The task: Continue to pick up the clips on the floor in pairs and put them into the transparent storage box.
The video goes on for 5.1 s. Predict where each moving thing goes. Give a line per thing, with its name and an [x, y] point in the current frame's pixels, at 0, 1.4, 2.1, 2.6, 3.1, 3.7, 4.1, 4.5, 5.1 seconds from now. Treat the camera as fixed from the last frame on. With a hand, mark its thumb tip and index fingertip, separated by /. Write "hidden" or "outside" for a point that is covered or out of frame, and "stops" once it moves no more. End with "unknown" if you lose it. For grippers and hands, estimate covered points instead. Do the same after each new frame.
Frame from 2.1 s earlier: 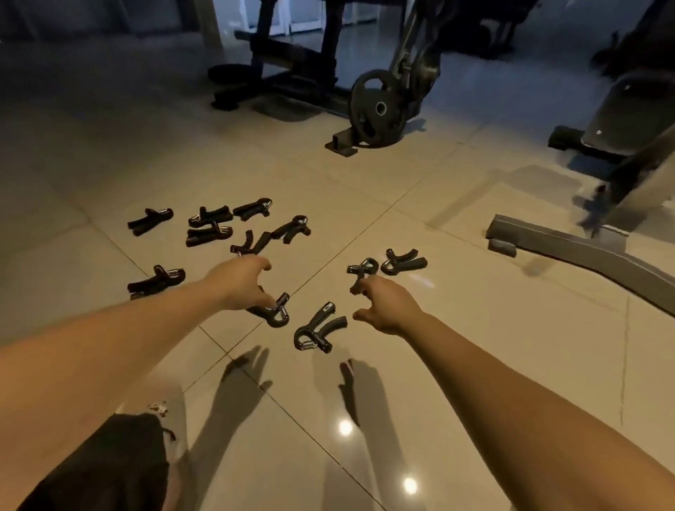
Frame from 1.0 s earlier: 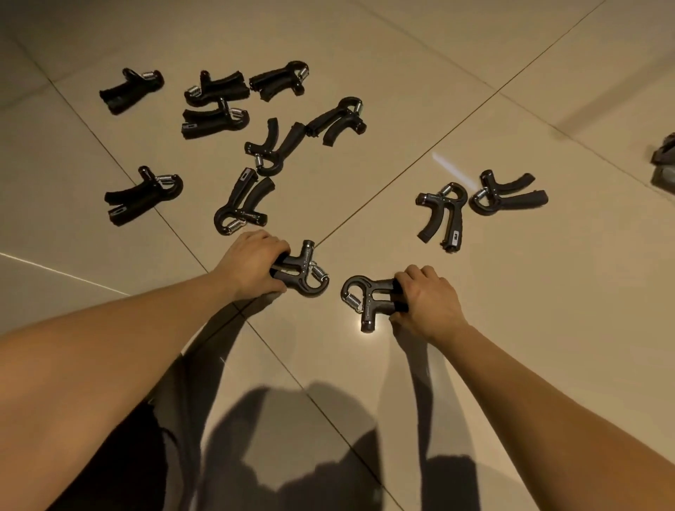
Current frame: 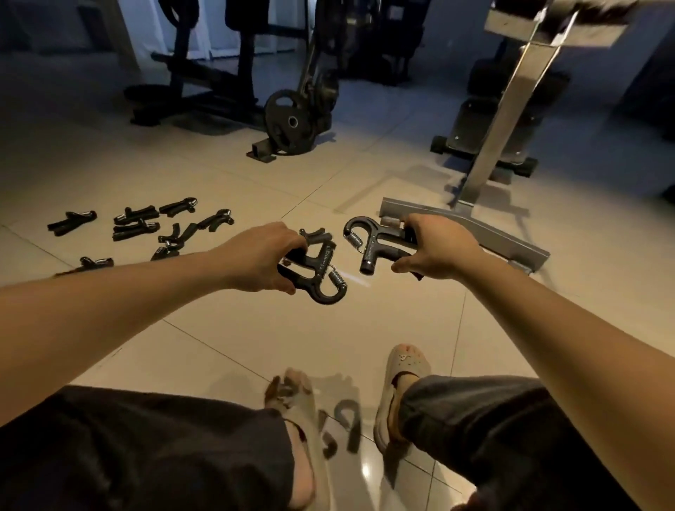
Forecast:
black hand grip clip: [313, 273] [618, 423] [592, 410] [589, 413] [602, 419] [664, 382] outside outside outside
black hand grip clip: [376, 242] [656, 466] [596, 456] [593, 455] [598, 456] [622, 458] stops
left hand: [296, 290]/[304, 256] [587, 431]/[584, 398] [565, 416]/[558, 388] [564, 422]/[557, 392] [576, 430]/[567, 399] [634, 403]/[606, 370] outside/[671, 321] outside outside/[654, 335]
right hand: [390, 266]/[405, 240] outside outside/[605, 481] outside/[598, 479] outside/[610, 488] outside outside outside [661, 389]/outside

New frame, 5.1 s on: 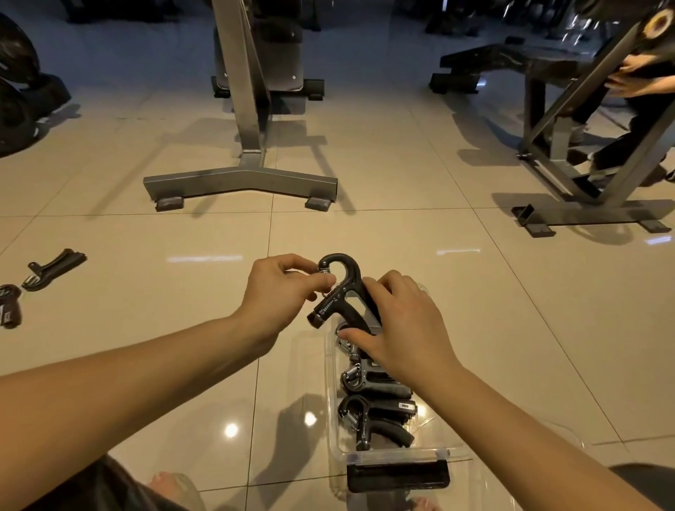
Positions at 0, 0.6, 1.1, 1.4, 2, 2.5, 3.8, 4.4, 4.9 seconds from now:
black hand grip clip: [346, 293] [375, 370] [366, 414] [369, 411] [374, 417] stops
black hand grip clip: [8, 305] [8, 305] [8, 305] [8, 305] [8, 305] [8, 305] outside outside outside
black hand grip clip: [53, 270] [53, 270] [53, 270] [53, 270] [53, 270] [53, 270] [38, 269] [57, 283] [32, 265]
left hand: [335, 277]/[323, 273] [338, 414]/[336, 344] [334, 419]/[334, 344] [336, 418]/[336, 343] [252, 361]/[243, 318] outside [15, 315]/outside [8, 319]/outside [3, 300]/outside
right hand: [338, 329]/[360, 288] [392, 386]/[389, 360] [383, 430]/[374, 397] [381, 426]/[377, 395] [305, 340]/[304, 299] outside/[9, 273] [46, 276]/[44, 256] [66, 289]/[70, 275] [45, 276]/[56, 260]

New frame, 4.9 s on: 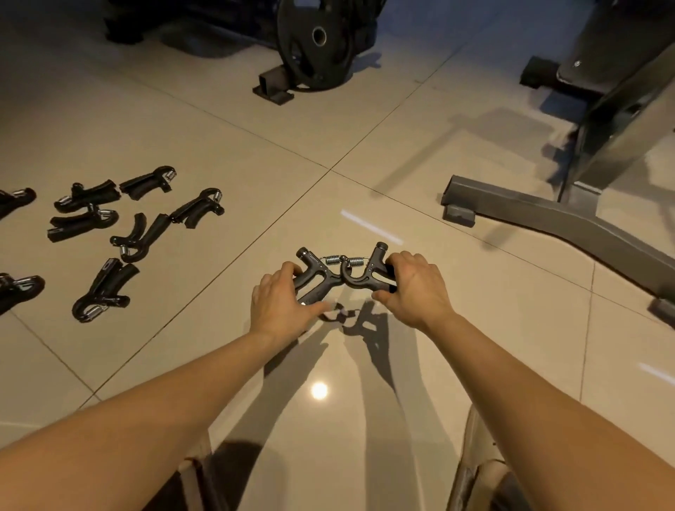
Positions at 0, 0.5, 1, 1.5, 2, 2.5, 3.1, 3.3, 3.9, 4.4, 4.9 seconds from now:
black hand grip clip: [319, 276] [420, 398] hidden hidden hidden outside outside outside outside outside outside
black hand grip clip: [370, 271] [533, 371] hidden hidden outside outside outside outside outside stops
left hand: [333, 302]/[303, 273] [411, 432]/[384, 348] unknown
right hand: [374, 290]/[388, 272] [545, 440]/[583, 377] unknown

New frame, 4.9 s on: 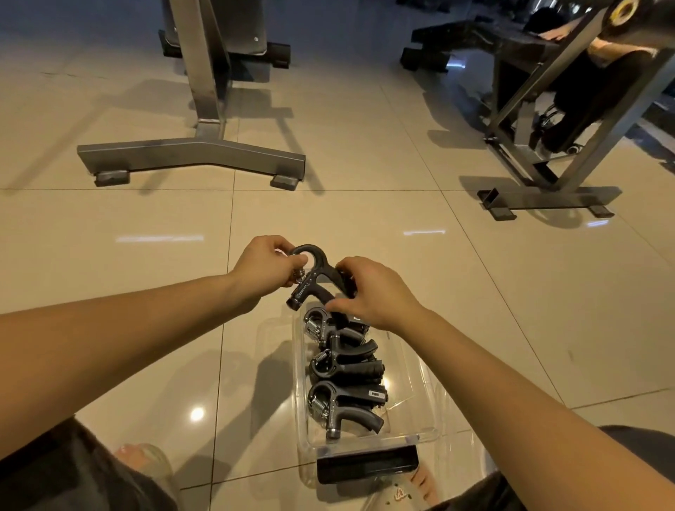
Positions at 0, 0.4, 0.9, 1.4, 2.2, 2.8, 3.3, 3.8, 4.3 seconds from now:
black hand grip clip: [319, 279] [336, 297] [330, 315] [325, 315] hidden hidden hidden hidden hidden
left hand: [304, 259]/[297, 260] [312, 323]/[300, 284] [308, 348]/[302, 291] [307, 349]/[300, 293] [40, 373]/[34, 319] outside outside outside outside
right hand: [326, 302]/[337, 272] [355, 313]/[355, 291] [349, 329]/[343, 311] [343, 319]/[341, 298] [101, 325]/[118, 277] outside outside outside outside

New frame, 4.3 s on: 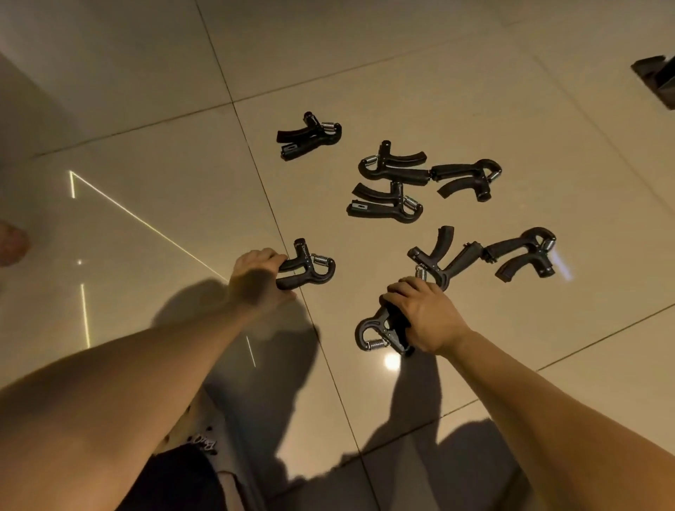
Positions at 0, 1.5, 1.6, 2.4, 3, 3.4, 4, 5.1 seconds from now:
black hand grip clip: [384, 329] hidden hidden hidden hidden hidden outside hidden

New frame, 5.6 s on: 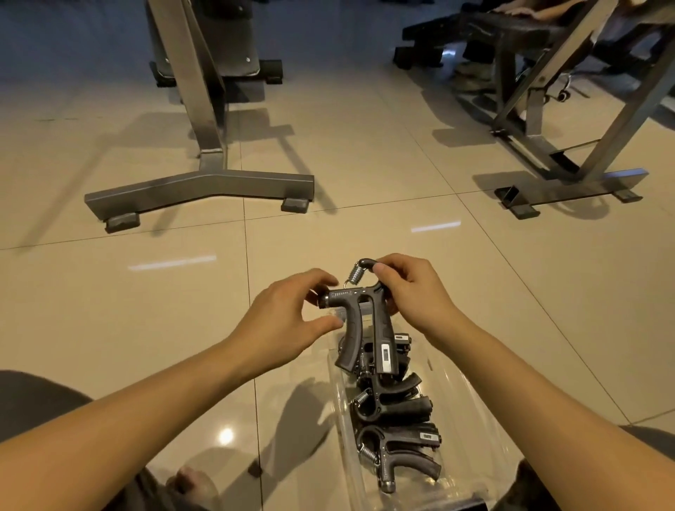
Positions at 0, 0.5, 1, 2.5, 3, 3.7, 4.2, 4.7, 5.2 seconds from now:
black hand grip clip: [364, 311] [332, 295] [338, 305] [379, 393] [381, 393] [381, 468] hidden hidden hidden
left hand: [345, 316]/[337, 281] [321, 274]/[313, 265] [328, 274]/[327, 266] [354, 400]/[336, 320] [353, 401]/[335, 320] [238, 435]/[229, 364] outside outside outside
right hand: [378, 265]/[369, 272] [328, 312]/[346, 269] [365, 281]/[362, 281] [407, 420]/[404, 373] [398, 415]/[411, 373] [278, 356]/[310, 319] outside outside outside

